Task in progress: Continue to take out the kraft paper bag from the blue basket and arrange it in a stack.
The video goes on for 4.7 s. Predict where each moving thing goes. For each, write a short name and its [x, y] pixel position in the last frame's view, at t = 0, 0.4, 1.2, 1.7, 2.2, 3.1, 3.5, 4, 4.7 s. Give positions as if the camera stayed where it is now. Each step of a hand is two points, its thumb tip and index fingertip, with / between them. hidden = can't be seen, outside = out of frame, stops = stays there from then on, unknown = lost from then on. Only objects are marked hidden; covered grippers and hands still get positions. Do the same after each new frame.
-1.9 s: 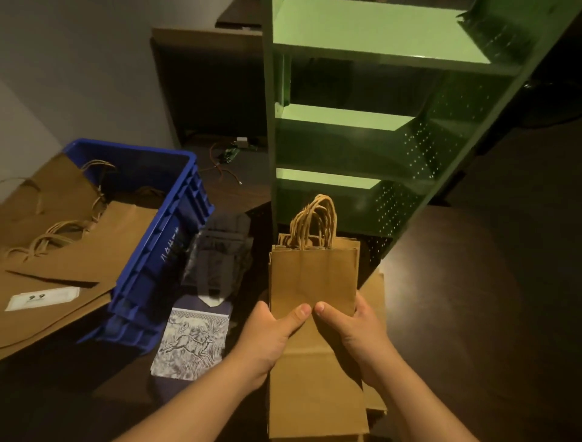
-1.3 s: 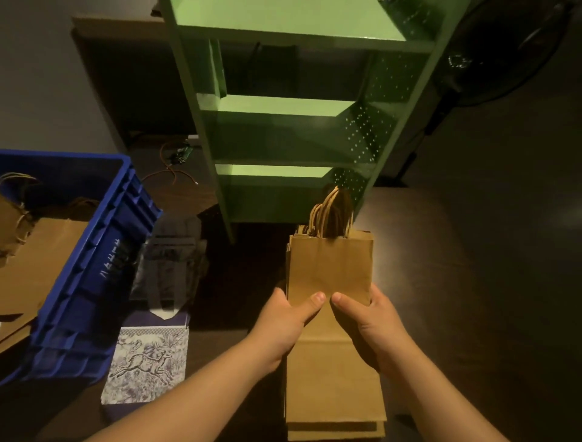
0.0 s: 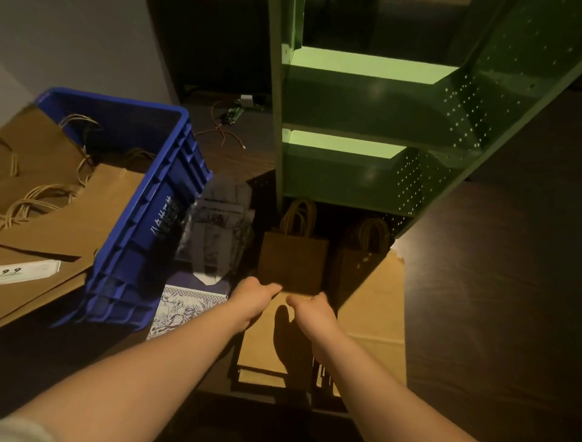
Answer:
stack of narrow kraft paper bags: [286, 308] [284, 309] [188, 257] stops
stack of wide kraft paper bags: [32, 276] [32, 276] [32, 276] [51, 279] [22, 197] [113, 177] [158, 242] [164, 239] [175, 227]
left hand: [281, 283]/[266, 289] [271, 275]/[250, 278] [21, 195]/[38, 178] [2, 338]/[29, 281] outside outside outside outside/[4, 194] [8, 241]/outside
right hand: [290, 290]/[321, 285] [297, 285]/[321, 280] [98, 207]/[92, 202] [39, 240]/[41, 239] [63, 212]/[61, 237] [37, 156]/[51, 136] [70, 221]/[112, 210] [108, 200]/[122, 230] [130, 188]/[139, 204]

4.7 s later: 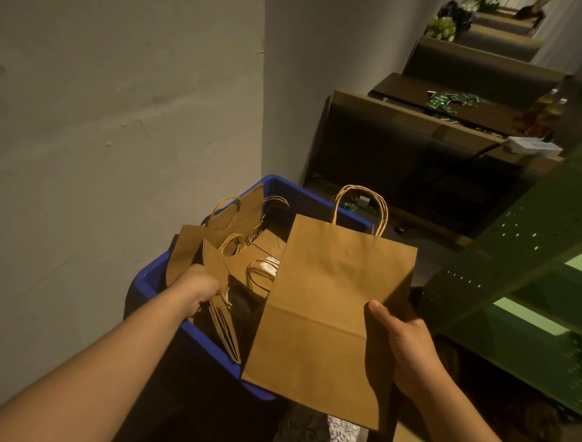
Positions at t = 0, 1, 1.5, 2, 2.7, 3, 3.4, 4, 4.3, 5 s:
stack of wide kraft paper bags: [329, 319] [319, 310] [343, 340] [331, 324] [337, 329] [337, 323] [351, 326] [389, 281] [362, 279] [273, 261]
bunch of kraft paper bags with a sticker: [221, 296] [264, 260] [315, 341] [305, 320] [315, 325] [303, 313] [271, 300] [255, 248] [261, 262] [253, 255]
left hand: [220, 287]/[214, 282] [268, 213]/[286, 194] [380, 292]/[370, 243] [382, 332]/[371, 285] [299, 272]/[280, 265] [304, 274]/[282, 258] [263, 268]/[264, 252] [225, 208]/[214, 146] [264, 209]/[280, 194] [241, 228]/[223, 151]
right hand: [368, 303]/[366, 317] [357, 278]/[351, 264] [361, 297]/[348, 283] [368, 307]/[358, 310] [389, 321]/[381, 320] [396, 314]/[400, 328] [412, 311]/[406, 324] [444, 252]/[440, 240] [375, 214]/[381, 183] [330, 250]/[350, 242]

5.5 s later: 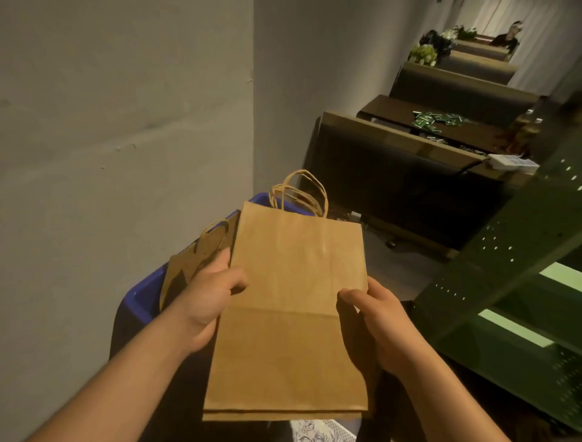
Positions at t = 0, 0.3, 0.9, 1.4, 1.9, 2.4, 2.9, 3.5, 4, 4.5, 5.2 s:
stack of wide kraft paper bags: [291, 312] [309, 330] [339, 341] [339, 339] [336, 338] [335, 348] [340, 337] [310, 306] [279, 309] [313, 290] [353, 318]
small bunch of kraft paper bags: hidden hidden [253, 309] [257, 309] [247, 305] [255, 268] [226, 242] [225, 255] [225, 226] [226, 176] [221, 273]
left hand: [255, 278]/[257, 249] [286, 286]/[265, 259] [231, 293]/[230, 294] [245, 297]/[240, 306] [248, 285]/[239, 295] [243, 263]/[239, 259] [204, 196]/[181, 180] [244, 229]/[233, 213] [245, 207]/[242, 215] [214, 161]/[206, 155] [206, 188]/[228, 211]
right hand: [339, 289]/[334, 282] [346, 303]/[350, 298] [381, 326]/[386, 336] [383, 325]/[383, 335] [381, 324]/[387, 335] [383, 331]/[386, 339] [387, 329]/[387, 327] [352, 305]/[354, 285] [331, 291]/[330, 277] [371, 289]/[371, 269] [395, 301]/[382, 298]

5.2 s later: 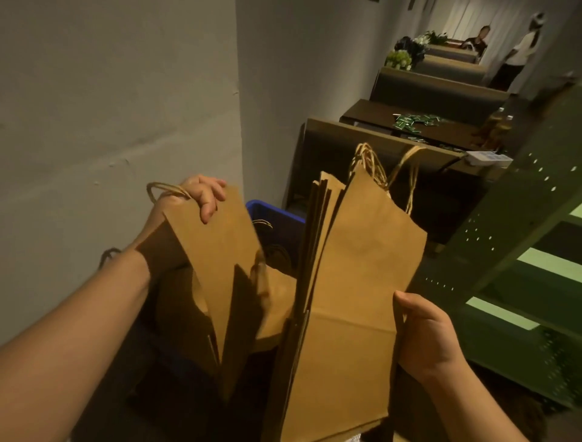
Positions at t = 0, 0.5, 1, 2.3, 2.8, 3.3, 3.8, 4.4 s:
stack of wide kraft paper bags: [350, 314] [327, 312] [305, 310] [306, 322] [308, 323] [307, 324] [307, 319] [281, 307]
small bunch of kraft paper bags: [223, 278] [228, 292] [234, 305] hidden hidden hidden hidden hidden
bunch of plain kraft paper bags: [206, 274] [206, 274] [206, 274] [206, 274] [214, 279] [215, 285] [218, 279] [193, 241]

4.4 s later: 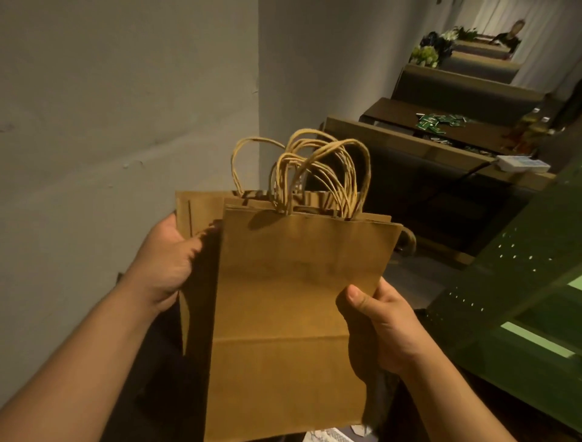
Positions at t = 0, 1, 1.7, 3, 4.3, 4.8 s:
stack of wide kraft paper bags: [296, 324] [315, 317] [316, 314] [333, 336] [350, 343] [341, 330]
bunch of plain kraft paper bags: [202, 269] [250, 256] [257, 272] hidden hidden hidden
few kraft paper bags: hidden hidden hidden [263, 306] [267, 309] [254, 273]
left hand: [220, 224]/[219, 212] [235, 260]/[240, 251] [201, 279]/[243, 275] [267, 261]/[270, 267] [261, 303]/[259, 306] [247, 279]/[243, 273]
right hand: [342, 291]/[339, 269] [371, 306]/[369, 291] [369, 309]/[357, 309] [374, 317]/[383, 302] [394, 327]/[393, 321] [388, 318]/[391, 321]

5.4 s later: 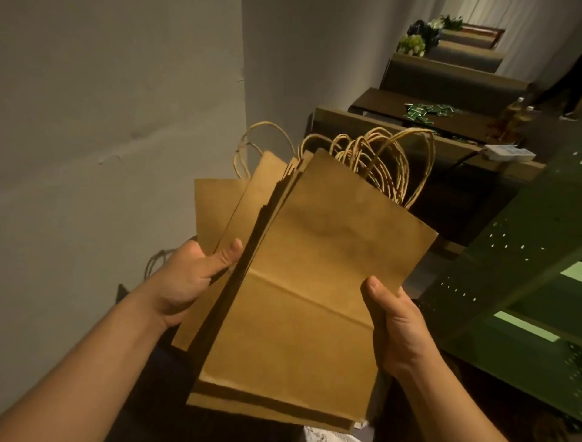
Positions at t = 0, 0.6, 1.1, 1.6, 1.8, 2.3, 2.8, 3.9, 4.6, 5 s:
stack of wide kraft paper bags: [309, 292] [315, 299] [320, 330] [320, 319] [327, 324] [323, 347] [330, 339] [348, 343] stops
few kraft paper bags: [232, 237] [226, 285] [220, 334] hidden hidden hidden hidden hidden hidden hidden
kraft paper bag: hidden hidden hidden hidden hidden [237, 288] [237, 288] [251, 320] [250, 315] [251, 314]
left hand: [242, 240]/[238, 265] [238, 223]/[260, 245] [260, 227]/[273, 248] [292, 282]/[287, 283] [285, 262]/[301, 269] [292, 288]/[288, 277] [303, 274]/[285, 262] [234, 303]/[228, 308] [238, 312]/[230, 314] [241, 310]/[228, 308]
right hand: [365, 283]/[359, 263] [371, 285]/[372, 265] [359, 294]/[359, 281] [366, 311]/[372, 289] [364, 322]/[361, 305] [355, 314]/[371, 284] [368, 297]/[378, 310] [391, 324]/[391, 316] [392, 326]/[393, 316] [388, 328]/[390, 320]

